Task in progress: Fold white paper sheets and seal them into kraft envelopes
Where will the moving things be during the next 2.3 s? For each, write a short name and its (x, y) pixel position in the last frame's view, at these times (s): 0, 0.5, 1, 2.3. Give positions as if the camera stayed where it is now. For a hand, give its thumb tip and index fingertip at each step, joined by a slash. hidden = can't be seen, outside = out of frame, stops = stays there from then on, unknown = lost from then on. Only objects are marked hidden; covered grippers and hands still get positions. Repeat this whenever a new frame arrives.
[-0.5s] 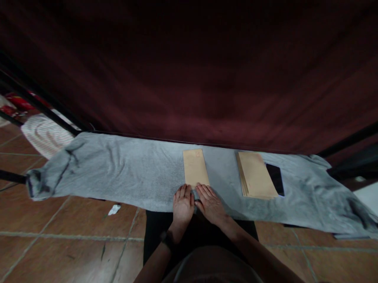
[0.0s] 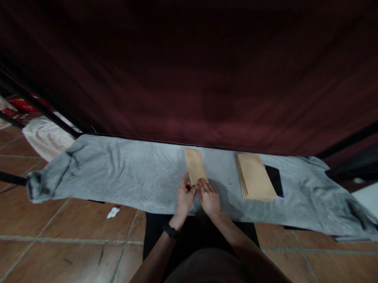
kraft paper envelope: (196, 169) (196, 170) (195, 176) (196, 180)
left hand: (196, 185)/(190, 174) (208, 189)/(208, 176) (206, 191)/(208, 179) (199, 178)/(201, 169)
right hand: (200, 190)/(197, 181) (210, 186)/(209, 186) (211, 191)/(210, 182) (210, 195)/(212, 183)

